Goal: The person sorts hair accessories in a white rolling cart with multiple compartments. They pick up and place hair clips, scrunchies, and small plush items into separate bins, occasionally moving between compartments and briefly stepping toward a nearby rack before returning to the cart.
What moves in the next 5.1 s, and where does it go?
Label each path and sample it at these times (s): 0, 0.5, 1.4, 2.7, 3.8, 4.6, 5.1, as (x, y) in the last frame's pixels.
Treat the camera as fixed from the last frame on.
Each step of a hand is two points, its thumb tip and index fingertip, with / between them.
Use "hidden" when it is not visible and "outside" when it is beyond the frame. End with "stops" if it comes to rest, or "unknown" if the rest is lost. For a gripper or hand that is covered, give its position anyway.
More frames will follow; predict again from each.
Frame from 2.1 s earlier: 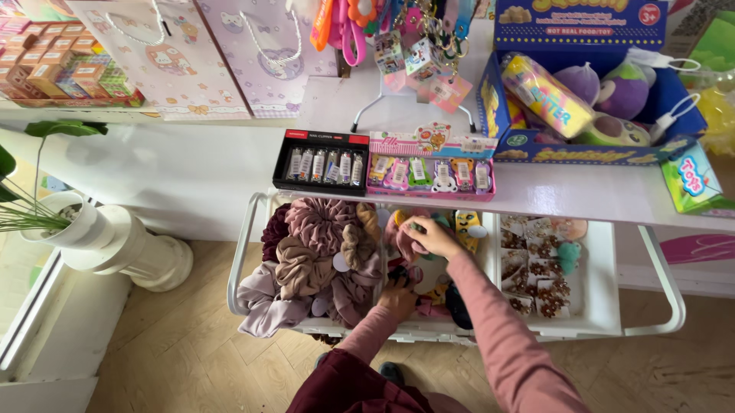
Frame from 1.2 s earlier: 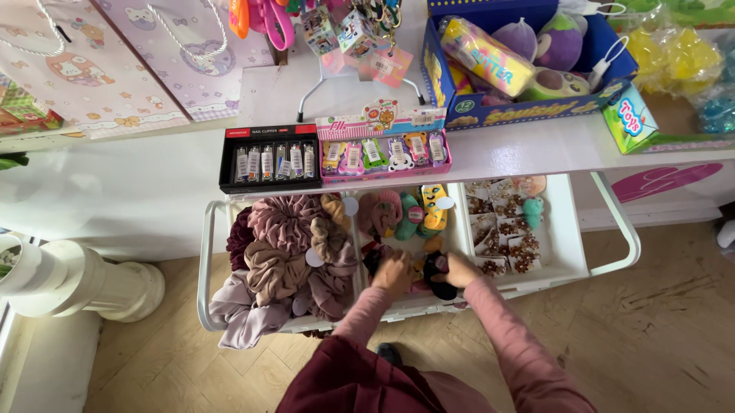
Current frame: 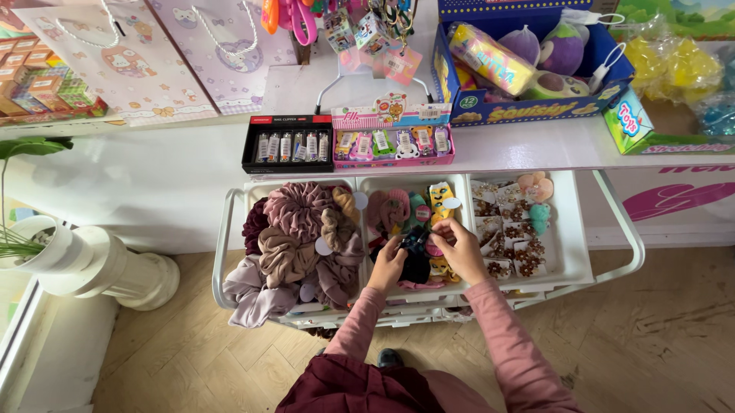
dark navy socks with red cuff: (409, 252) (393, 256) (394, 247) (391, 252) stops
dark navy socks with teal pattern: (420, 250) (417, 246) (432, 249) (450, 255) (425, 238) (436, 244) (425, 255)
left hand: (405, 249)/(409, 238) (394, 234)/(402, 226) (386, 239)/(388, 235) (428, 260)/(451, 265) (410, 242)/(410, 236) (413, 241)/(414, 235) (414, 237)/(419, 228)
right hand: (432, 236)/(434, 229) (421, 259)/(411, 216) (434, 217)/(427, 217) (454, 254)/(458, 238) (447, 244)/(446, 240) (442, 242)/(442, 236) (434, 237)/(425, 230)

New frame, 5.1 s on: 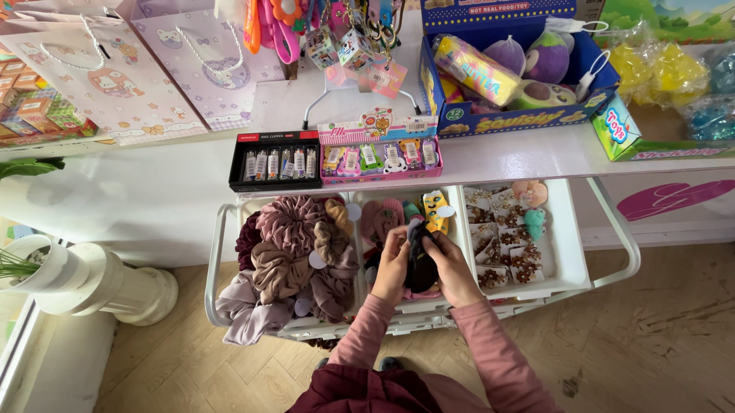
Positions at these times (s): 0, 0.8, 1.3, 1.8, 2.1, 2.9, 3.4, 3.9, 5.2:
dark navy socks with teal pattern: (419, 259) (405, 268) (392, 273) (395, 265) (419, 264) (415, 269) stops
bright pink socks with red cuffs: (423, 294) (421, 290) (420, 289) (432, 276) (446, 247) (472, 245) (467, 254) (455, 252) (452, 252)
yellow cartoon face socks: (432, 272) (432, 272) (420, 261) (426, 258) (455, 226) (464, 263) (454, 271) (441, 272) (434, 274)
orange-brown pompom hair accessory: hidden hidden (442, 262) (442, 262) (442, 262) (411, 247) (395, 240) (389, 242) (371, 212)
left hand: (408, 242)/(413, 232) (397, 256)/(393, 253) (386, 259)/(386, 255) (388, 255)/(386, 249) (414, 260)/(408, 249) (441, 294)/(449, 290) (399, 260)/(400, 247) (390, 263)/(394, 258) (371, 222)/(368, 203)
right hand: (428, 241)/(419, 235) (416, 285)/(413, 276) (421, 277)/(432, 264) (434, 272)/(437, 270) (447, 243)/(455, 244) (479, 247)/(477, 251) (474, 255)/(473, 255) (462, 252)/(462, 253) (461, 255)/(460, 259)

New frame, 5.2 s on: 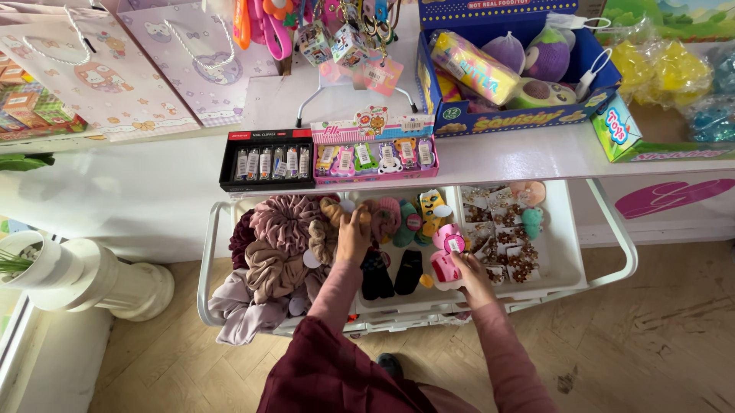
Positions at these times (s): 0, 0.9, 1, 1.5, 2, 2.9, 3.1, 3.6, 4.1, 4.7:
bright pink socks with red cuffs: (447, 254) (425, 260) (426, 262) (410, 267) (385, 245) (406, 251) (409, 252) (415, 256) (425, 237) (406, 232)
yellow cartoon face socks: (427, 280) (419, 295) (419, 295) (414, 305) (398, 283) (412, 297) stops
left hand: (366, 223)/(363, 204) (413, 243)/(417, 232) (412, 246)/(417, 237) (409, 258)/(412, 244) (365, 220)/(364, 212) (392, 240)/(401, 219) (397, 237)/(397, 224) (383, 226)/(400, 215) (398, 231)/(388, 225) (401, 231)/(398, 226)
right hand: (456, 256)/(455, 260) (427, 266)/(428, 250) (433, 258)/(427, 251) (408, 290)/(406, 251) (402, 262)/(410, 256) (416, 250)/(409, 240) (420, 246)/(408, 236) (432, 240)/(419, 242) (434, 224)/(431, 221) (411, 234)/(409, 231)

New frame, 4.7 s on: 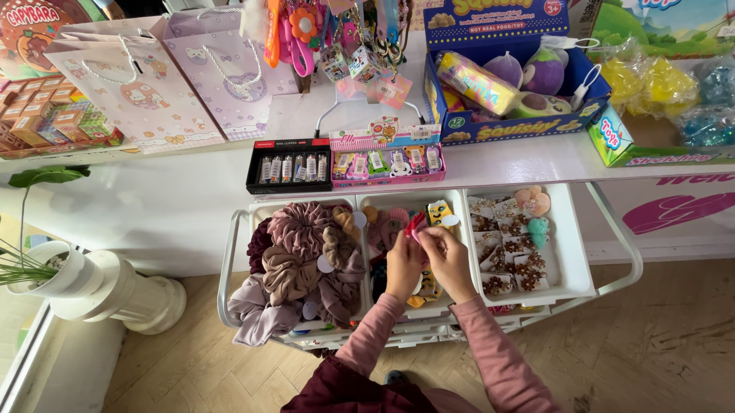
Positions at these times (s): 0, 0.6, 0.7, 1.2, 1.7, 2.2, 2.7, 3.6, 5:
bright pink socks with red cuffs: (418, 233) (441, 236) (451, 241) (444, 271) stops
yellow cartoon face socks: (426, 287) (426, 287) (426, 287) (429, 264) (427, 271) (424, 266) (430, 252) (533, 305) (499, 265)
yellow pompom pink hair clip: hidden hidden hidden hidden hidden hidden hidden (515, 289) (549, 273)
left hand: (412, 237)/(410, 234) (436, 236)/(431, 227) (438, 247)/(428, 231) (427, 304)/(430, 296) (409, 270)/(412, 265) (400, 267)/(404, 260) (403, 282)/(419, 268) (506, 291)/(508, 290) (474, 256)/(478, 256)
right hand: (422, 240)/(421, 237) (449, 245)/(445, 236) (459, 245)/(455, 238) (453, 276)/(446, 263) (431, 273)/(439, 262) (422, 276)/(422, 269) (427, 261)/(432, 258) (515, 315)/(511, 307) (486, 288)/(492, 276)

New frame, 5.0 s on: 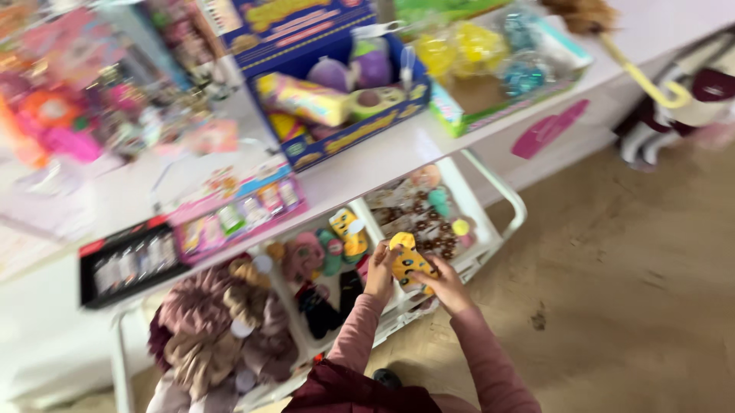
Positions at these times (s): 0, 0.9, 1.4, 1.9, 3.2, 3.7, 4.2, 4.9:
dark navy socks with teal pattern: (350, 291) (350, 291) hidden hidden (328, 302) (330, 305) (337, 310) (358, 290)
yellow cartoon face socks: (408, 262) (340, 293) (317, 308) (336, 318) (354, 303) (349, 308) stops
left hand: (396, 249)/(399, 247) (332, 291)/(339, 284) (343, 329)/(346, 323) (315, 295)/(315, 291) (342, 329)/(341, 307) (349, 323)/(327, 310) (346, 333)/(340, 324) (359, 329)/(347, 320)
right hand: (416, 275)/(419, 260) (364, 270)/(354, 255) (351, 281)/(341, 278) (356, 288)/(347, 273) (359, 292)/(369, 271) (356, 292)/(352, 283) (331, 301)/(334, 291) (367, 286)/(371, 265)

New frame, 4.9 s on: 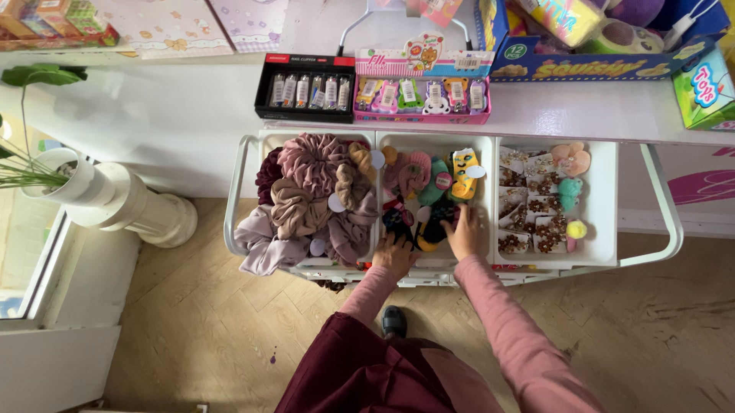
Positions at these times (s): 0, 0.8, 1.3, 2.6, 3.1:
left hand: (417, 255)/(408, 244) (370, 332)/(364, 307) (388, 390)/(383, 365) (399, 291)/(400, 277) (399, 300)/(400, 283)
right hand: (443, 223)/(457, 207) (488, 334)/(493, 326) (466, 383)/(468, 370) (414, 280)/(411, 267) (418, 269)/(422, 249)

